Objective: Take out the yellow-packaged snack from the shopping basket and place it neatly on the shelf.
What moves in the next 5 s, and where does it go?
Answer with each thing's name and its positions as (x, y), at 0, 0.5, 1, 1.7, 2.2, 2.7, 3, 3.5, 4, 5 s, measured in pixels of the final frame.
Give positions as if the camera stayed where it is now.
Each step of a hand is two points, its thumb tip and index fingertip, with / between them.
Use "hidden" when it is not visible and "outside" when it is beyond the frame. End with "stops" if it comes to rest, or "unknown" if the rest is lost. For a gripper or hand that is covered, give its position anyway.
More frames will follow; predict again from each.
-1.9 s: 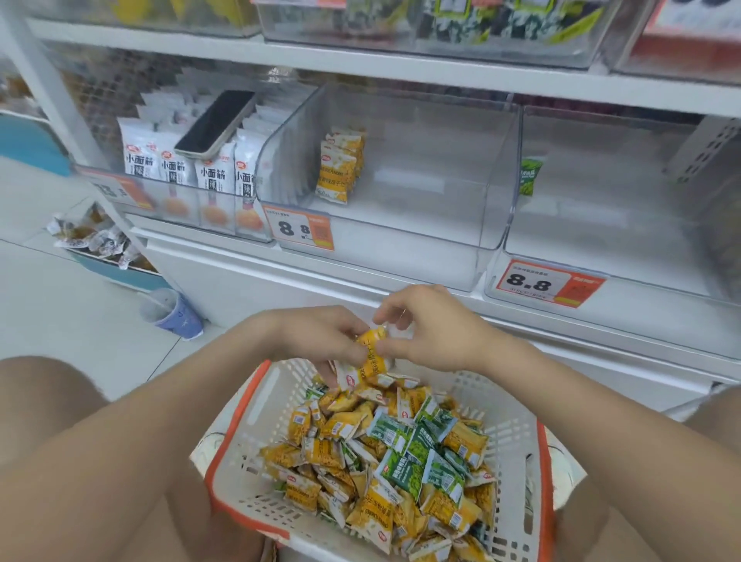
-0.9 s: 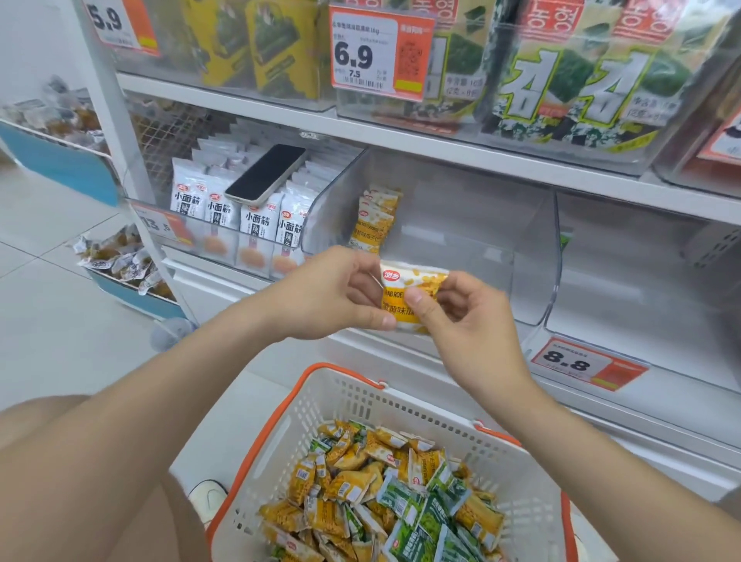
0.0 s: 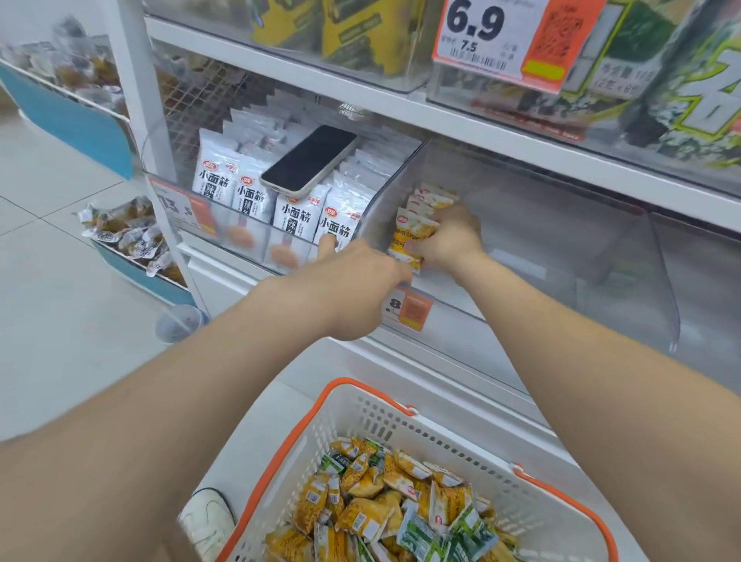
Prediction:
yellow snack packet: hidden hidden hidden hidden (439, 515) (507, 379) (519, 357) (509, 270) (409, 234) (405, 244)
left hand: (361, 290)/(399, 288) (379, 301)/(398, 285) (412, 415)/(408, 398) outside (404, 507)/(412, 519) (513, 399)/(491, 352) (509, 398)/(495, 346) (413, 338)/(429, 297) (393, 288)/(415, 282) (413, 467)/(397, 460)
right hand: (401, 245)/(421, 229) (416, 259)/(416, 265) (464, 376)/(442, 370) (445, 557)/(439, 561) (473, 517)/(482, 528) (509, 383)/(505, 373) (519, 371)/(518, 347) (502, 285)/(517, 273) (401, 248)/(428, 232) (483, 457)/(475, 457)

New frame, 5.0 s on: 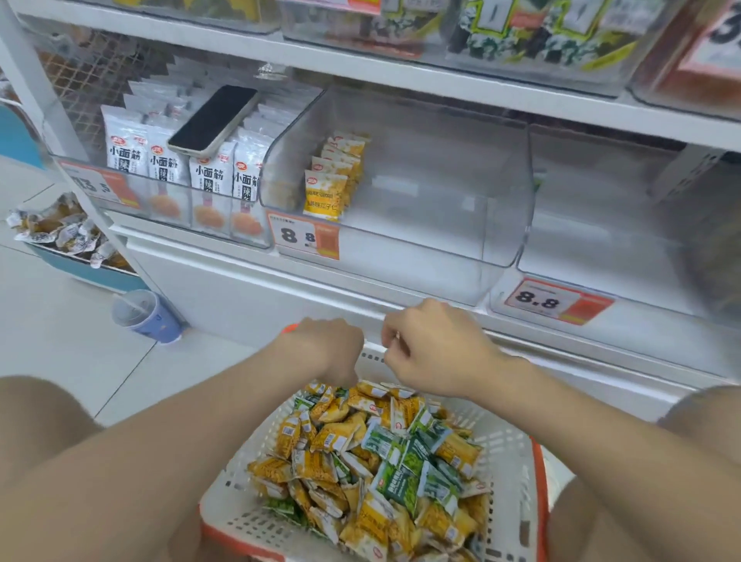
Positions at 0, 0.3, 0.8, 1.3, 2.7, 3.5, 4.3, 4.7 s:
yellow snack packet: hidden hidden hidden (379, 373) (339, 186) (319, 183) (325, 203) (325, 203)
left hand: (353, 375)/(337, 371) (340, 430)/(342, 424) (335, 433)/(337, 426) (403, 355)/(390, 364) (292, 243)/(292, 223) (295, 224)/(301, 215) (356, 387)/(338, 379) (356, 460)/(396, 423)
right hand: (392, 344)/(390, 348) (409, 389)/(415, 395) (403, 382)/(407, 390) (388, 373)/(374, 311) (329, 200)/(352, 186) (304, 205)/(334, 200) (400, 341)/(392, 345) (428, 416)/(430, 428)

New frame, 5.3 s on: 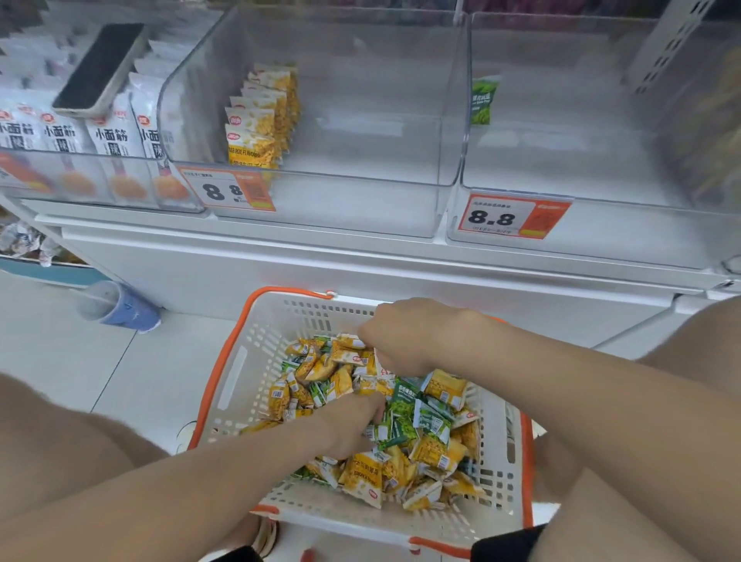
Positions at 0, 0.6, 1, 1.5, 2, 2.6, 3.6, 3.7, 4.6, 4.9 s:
green snack packet: hidden (384, 291) (398, 205) (538, 81) (485, 117) (481, 105) stops
yellow snack packet: hidden hidden hidden hidden hidden hidden hidden hidden (375, 334) (354, 227)
left hand: (370, 444)/(372, 421) (391, 277)/(396, 290) (368, 204)/(371, 190) (391, 169)/(409, 157) (480, 174)/(460, 136) (467, 173)/(454, 160) (354, 407)/(347, 401) (343, 413)/(358, 401) (356, 300)/(362, 308) (323, 195)/(335, 201)
right hand: (387, 341)/(387, 346) (386, 311)/(376, 260) (387, 225)/(394, 202) (535, 84)/(543, 76) (478, 118)/(510, 99) (478, 114)/(499, 101) (393, 360)/(393, 358) (391, 368)/(396, 368) (385, 313)/(402, 302) (335, 224)/(356, 214)

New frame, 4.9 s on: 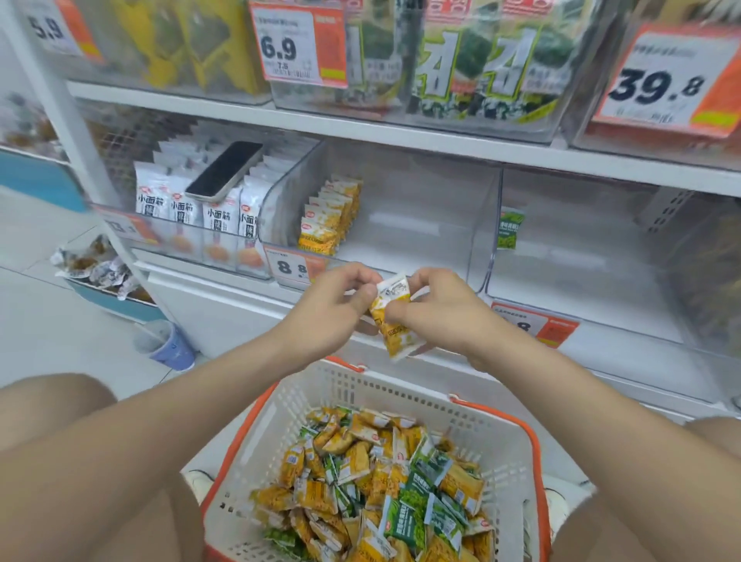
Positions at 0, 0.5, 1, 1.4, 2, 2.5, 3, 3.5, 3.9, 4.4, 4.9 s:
yellow snack packet: (395, 315) (395, 262) (398, 235) (388, 206) (298, 243) (289, 250) (287, 251) stops
clear plastic shelf bin: (384, 232) (384, 232) (384, 232) (384, 232) (376, 240) (388, 243) (382, 245) (378, 248) (371, 252) stops
left hand: (373, 286)/(382, 292) (384, 285)/(385, 255) (350, 281)/(357, 248) (321, 262)/(355, 248) (325, 293)/(340, 281) (255, 255)/(245, 223) (226, 265)/(237, 229) (248, 250)/(242, 233) (341, 415)/(329, 412) (354, 463)/(356, 464) (316, 428)/(319, 435)
right hand: (381, 311)/(397, 305) (378, 264)/(390, 234) (387, 229)/(397, 239) (377, 209)/(392, 209) (303, 273)/(319, 271) (286, 268)/(310, 263) (286, 275)/(315, 233) (318, 249)/(318, 234) (378, 425)/(367, 430) outside/(347, 553) (361, 495)/(348, 466)

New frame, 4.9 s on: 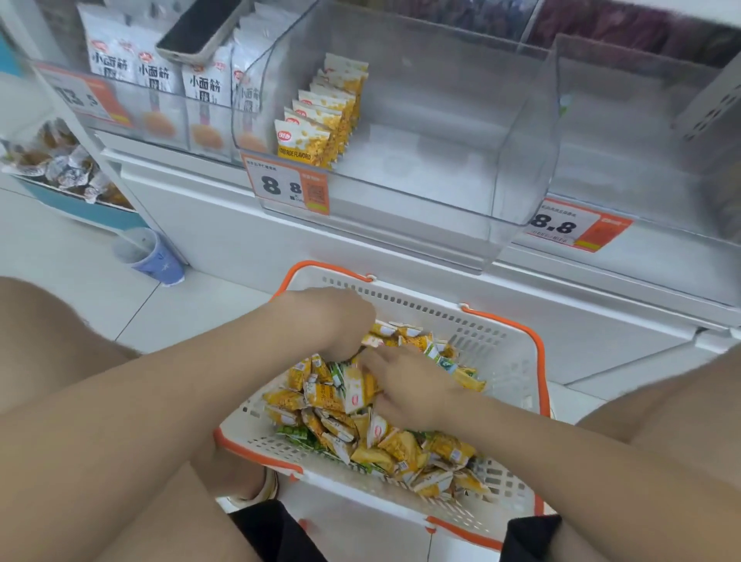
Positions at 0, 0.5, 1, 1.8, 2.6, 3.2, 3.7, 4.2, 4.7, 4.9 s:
yellow snack packet: (357, 382) (396, 225) (404, 186) (401, 133) (293, 139) (294, 153) stops
yellow snack packet: hidden hidden hidden hidden hidden hidden hidden (349, 340) (377, 197) (365, 192)
left hand: (339, 330)/(341, 338) (405, 236)/(389, 230) (397, 166)/(395, 161) (266, 120)/(268, 77) (242, 162)/(237, 104) (360, 327)/(352, 313) (362, 371)/(357, 368) (323, 321)/(331, 308) (378, 232)/(380, 192) (369, 228)/(353, 183)
right hand: (381, 393)/(366, 368) (384, 249)/(420, 245) (390, 207)/(412, 164) (392, 146)/(411, 119) (278, 142)/(313, 150) (404, 346)/(400, 357) (393, 416)/(379, 408) (355, 320)/(357, 329) (386, 178)/(390, 178) (374, 179)/(383, 170)

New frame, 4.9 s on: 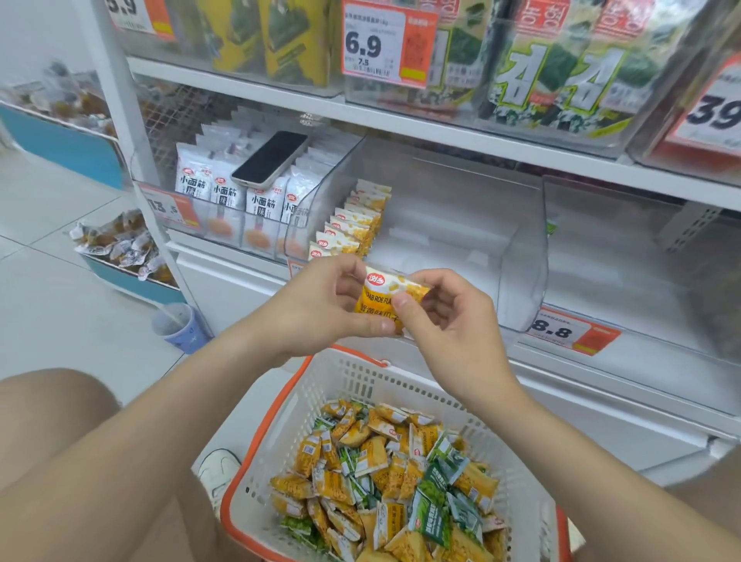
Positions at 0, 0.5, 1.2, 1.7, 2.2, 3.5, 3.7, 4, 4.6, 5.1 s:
yellow snack packet: (389, 300) (323, 249) (331, 257) (337, 260) (332, 250) (331, 259) stops
green snack packet: hidden hidden hidden hidden hidden hidden hidden hidden (421, 415) (511, 275)
left hand: (392, 332)/(379, 293) (278, 255)/(299, 227) (293, 250)/(316, 245) (318, 254)/(324, 248) (301, 247)/(325, 235) (388, 400)/(395, 394) (393, 476)/(392, 461) (389, 466)/(382, 462) (406, 457)/(404, 418) (503, 309)/(496, 308)
right hand: (398, 294)/(405, 287) (331, 260)/(341, 255) (339, 269)/(346, 263) (358, 257)/(360, 258) (314, 264)/(347, 260) (423, 421)/(420, 435) (441, 480)/(455, 488) (437, 513)/(418, 500) (420, 413)/(413, 394) (518, 288)/(513, 290)

